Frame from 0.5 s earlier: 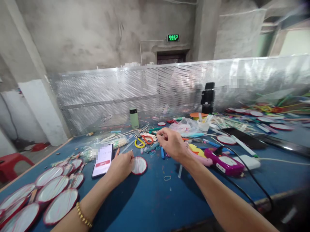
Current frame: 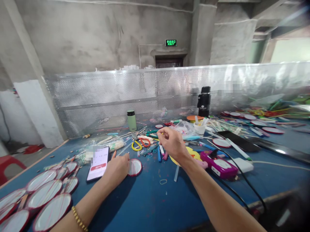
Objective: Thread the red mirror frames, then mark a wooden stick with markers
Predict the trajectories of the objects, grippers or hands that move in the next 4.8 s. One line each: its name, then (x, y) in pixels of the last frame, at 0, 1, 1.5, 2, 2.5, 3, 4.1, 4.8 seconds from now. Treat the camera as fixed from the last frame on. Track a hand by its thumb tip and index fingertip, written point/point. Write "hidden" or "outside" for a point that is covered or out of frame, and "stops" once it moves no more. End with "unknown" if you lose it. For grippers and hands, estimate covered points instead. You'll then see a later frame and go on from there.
left hand: (126, 160)/(128, 162) (131, 159)/(132, 162) (135, 161)/(134, 167) (135, 163)/(135, 168) (136, 164)/(135, 170) (135, 165)/(135, 170) (142, 140)/(141, 145) (141, 149)/(140, 150)
right hand: (159, 134)/(158, 137) (156, 136)/(157, 136) (146, 141)/(147, 137) (139, 141)/(140, 137) (149, 141)/(150, 137) (149, 141)/(150, 137) (136, 179)/(136, 179) (144, 158)/(145, 161)

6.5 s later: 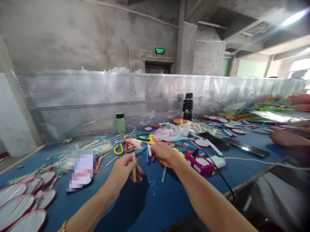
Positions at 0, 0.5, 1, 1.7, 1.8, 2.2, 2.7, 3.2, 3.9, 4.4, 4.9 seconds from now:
pink marker: (154, 157) (150, 142) (152, 143) (150, 146) stops
right hand: (151, 155)/(150, 151) (148, 143)/(147, 141) (143, 140)/(142, 145) (141, 145)/(140, 150) stops

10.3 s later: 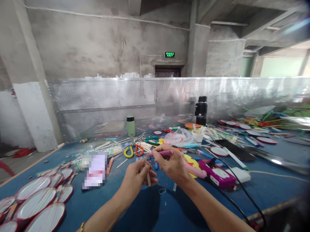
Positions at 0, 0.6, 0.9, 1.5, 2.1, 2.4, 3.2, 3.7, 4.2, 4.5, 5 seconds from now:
flat wooden stick: (148, 173) (148, 173) (148, 173) (148, 173) (148, 174) (148, 175) (143, 183) (141, 185) (138, 207) (138, 208) (140, 211)
pink marker: (161, 153) (161, 153) (161, 153) (161, 153) (161, 153) (161, 154) (161, 155) (159, 156) (172, 170) (158, 165) (163, 184)
left hand: (155, 164)/(151, 169) (156, 163)/(152, 169) (156, 163)/(151, 169) (156, 164)/(151, 169) (156, 164)/(151, 169) (155, 164)/(151, 170) (148, 174)/(147, 180) (149, 176)/(146, 181) (144, 194)/(144, 202) (143, 199)/(145, 204) (146, 201)/(145, 202)
right hand: (154, 151)/(152, 156) (154, 151)/(152, 157) (153, 151)/(153, 157) (153, 151)/(152, 157) (153, 152)/(152, 157) (153, 152)/(151, 158) (152, 153)/(151, 158) (150, 152)/(150, 160) (164, 165)/(164, 172) (149, 161)/(149, 167) (156, 178)/(156, 184)

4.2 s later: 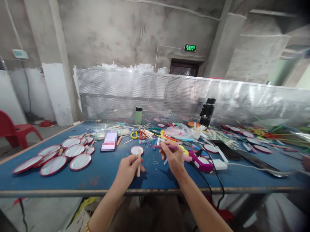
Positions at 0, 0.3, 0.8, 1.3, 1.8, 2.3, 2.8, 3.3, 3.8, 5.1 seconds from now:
pink marker: (166, 147) (157, 142) (158, 154) (157, 155) stops
right hand: (161, 142)/(160, 148) (151, 137)/(150, 142) (154, 149)/(153, 154) (151, 151)/(149, 156) stops

